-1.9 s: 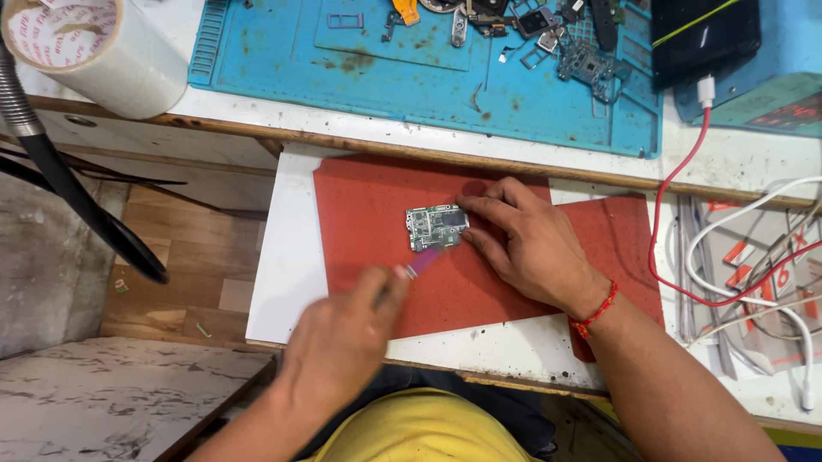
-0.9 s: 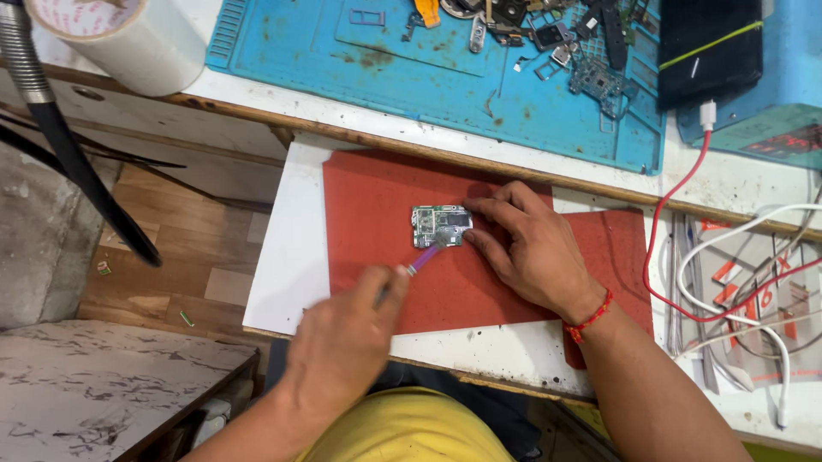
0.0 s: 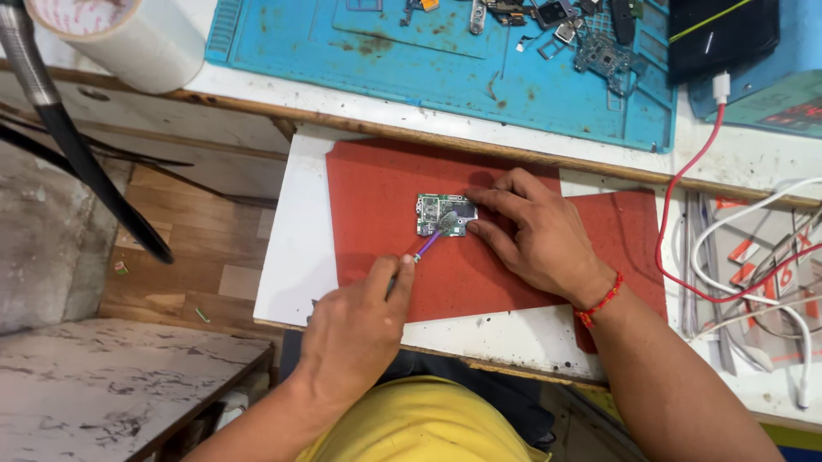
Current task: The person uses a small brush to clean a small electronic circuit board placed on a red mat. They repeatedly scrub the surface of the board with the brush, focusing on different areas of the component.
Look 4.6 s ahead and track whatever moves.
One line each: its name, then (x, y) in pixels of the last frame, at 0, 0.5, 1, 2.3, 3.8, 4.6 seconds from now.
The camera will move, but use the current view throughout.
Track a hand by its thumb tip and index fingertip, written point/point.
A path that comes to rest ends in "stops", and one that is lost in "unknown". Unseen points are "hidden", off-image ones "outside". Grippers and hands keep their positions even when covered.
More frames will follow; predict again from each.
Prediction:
purple toothbrush: (423, 250) (426, 259) (484, 242) (448, 225) (451, 236) (464, 221)
left hand: (386, 297)/(403, 257) (393, 297)/(407, 264) (441, 284)/(445, 278) (427, 248)/(410, 194) (429, 248)/(409, 207) (432, 262)/(407, 215)
right hand: (476, 229)/(472, 194) (476, 228)/(472, 195) (458, 265)/(436, 254) (490, 271)/(460, 226) (490, 296)/(456, 243) (523, 254)/(479, 222)

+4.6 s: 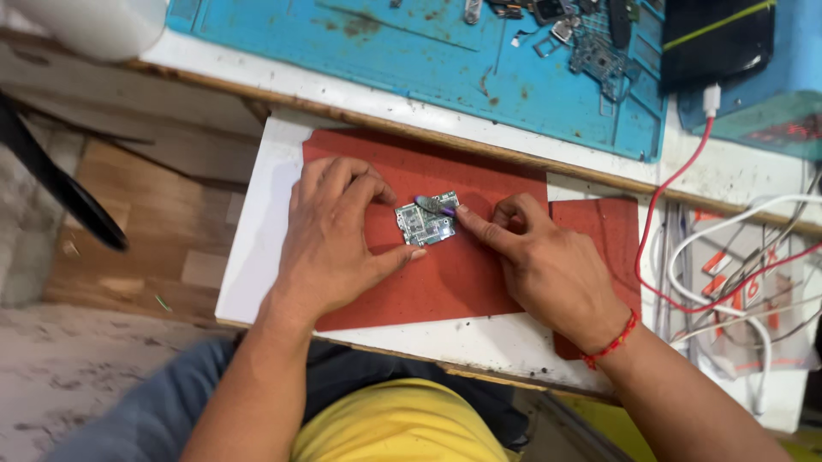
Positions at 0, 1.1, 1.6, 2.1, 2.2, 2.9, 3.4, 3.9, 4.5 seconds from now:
purple toothbrush: (448, 212) (453, 213) (460, 219) (425, 227) (455, 196) (448, 208) (457, 209) (460, 208) (459, 201)
small green circuit board: (428, 219) (431, 226) (433, 208) (434, 203) (433, 207) (432, 207) (430, 211) stops
left hand: (415, 255)/(389, 206) (417, 262)/(393, 213) (419, 240)/(395, 197) (420, 238)/(399, 195) (422, 241)/(398, 199) (421, 242)/(398, 197) (421, 248)/(396, 201) stops
right hand: (507, 247)/(464, 213) (507, 258)/(462, 213) (501, 281)/(466, 224) (475, 273)/(435, 229) (497, 244)/(467, 199) (488, 259)/(458, 207) (492, 262)/(465, 207) (489, 256)/(465, 202) (483, 252)/(467, 204)

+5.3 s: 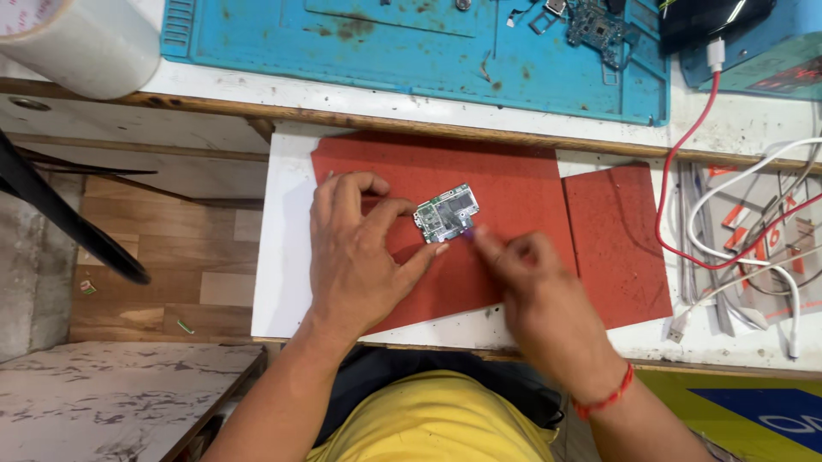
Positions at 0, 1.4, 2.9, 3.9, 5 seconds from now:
purple toothbrush: (467, 232) (441, 239) (464, 225) (472, 210) (473, 195)
right hand: (515, 282)/(474, 230) (512, 295)/(456, 236) (521, 280)/(473, 229) (521, 267)/(481, 217) (527, 231)/(487, 193)

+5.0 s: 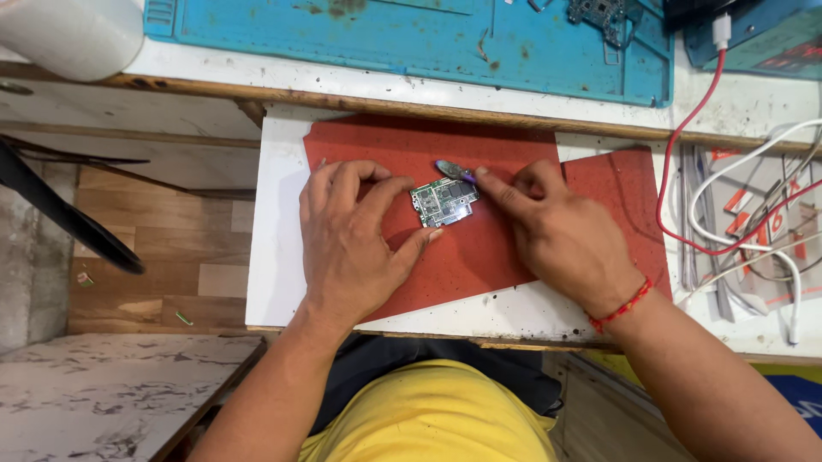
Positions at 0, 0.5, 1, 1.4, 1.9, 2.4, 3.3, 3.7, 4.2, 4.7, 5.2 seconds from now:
purple toothbrush: (467, 176) (423, 218) (498, 203) (482, 243) (484, 238) (548, 209) (433, 227) (434, 217) (462, 183) (460, 190) (438, 200)
small green circuit board: (443, 200) (444, 195) (467, 237) (473, 249) (474, 249) (478, 261) (426, 195) (431, 189) (429, 192) (433, 199) (434, 188)
left hand: (435, 236)/(408, 186) (429, 234)/(406, 180) (474, 276)/(425, 189) (485, 290)/(443, 200) (477, 288)/(457, 218) (458, 282)/(487, 221) (418, 235)/(399, 166) (417, 225)/(392, 175) (419, 225)/(389, 184) stops
right hand: (523, 211)/(481, 173) (492, 244)/(440, 211) (558, 252)/(507, 198) (536, 301)/(489, 240) (530, 292)/(495, 245) (556, 248)/(550, 200) (480, 283)/(439, 224) (486, 273)/(442, 219) (496, 231)/(470, 180) (495, 241)/(469, 193) (486, 262)/(444, 213)

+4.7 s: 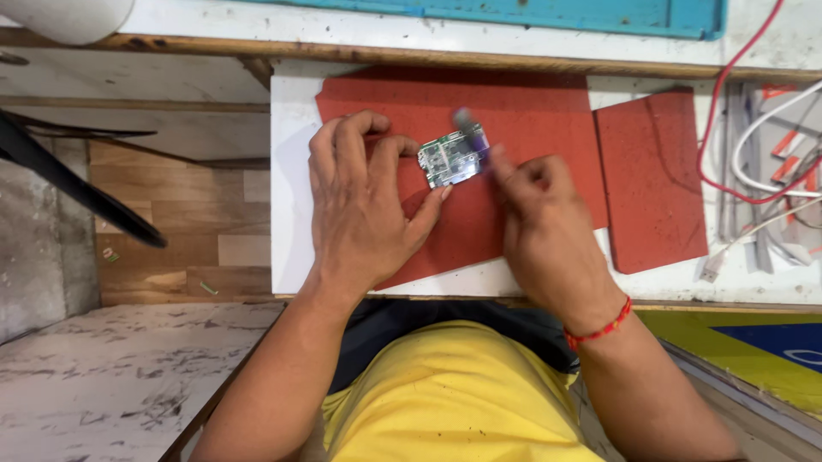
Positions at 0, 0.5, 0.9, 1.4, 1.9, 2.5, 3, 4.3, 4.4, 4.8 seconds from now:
purple toothbrush: (480, 148) (457, 159) (476, 143) (475, 152) (473, 130) (448, 169) (451, 168) (428, 139) (460, 175) (465, 197)
left hand: (442, 193)/(409, 155) (440, 190)/(409, 148) (442, 191)/(407, 148) (439, 195)/(407, 144) (438, 187)/(415, 141) (436, 185)/(410, 139) (435, 189)/(405, 136) (433, 158)/(461, 184) (461, 191)/(477, 222) (455, 213)/(470, 202)
right hand: (519, 201)/(490, 150) (508, 223)/(464, 173) (521, 210)/(483, 152) (517, 209)/(491, 158) (532, 184)/(484, 129) (514, 215)/(463, 170) (520, 209)/(465, 161) (492, 155)/(494, 99) (512, 157)/(506, 80) (501, 170)/(490, 167)

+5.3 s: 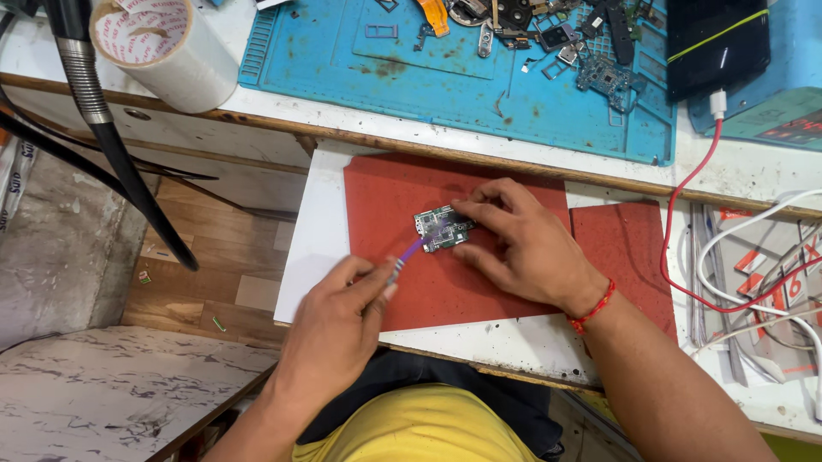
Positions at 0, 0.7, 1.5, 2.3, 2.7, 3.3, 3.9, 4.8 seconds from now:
purple toothbrush: (406, 257) (417, 261) (432, 270) (420, 269) (408, 263) (421, 266) (423, 275) (413, 238)
left hand: (394, 289)/(398, 261) (386, 302)/(397, 261) (412, 311)/(418, 275) (400, 308)/(404, 279) (402, 304)/(401, 277) (409, 301)/(411, 282) (405, 313)/(410, 283) (397, 277)/(401, 259)
right hand: (462, 254)/(458, 208) (443, 250)/(458, 206) (468, 245)/(458, 211) (471, 244)/(466, 214) (469, 239)/(463, 210) (459, 245)/(460, 215) (461, 246)/(456, 217) (467, 249)/(461, 217)

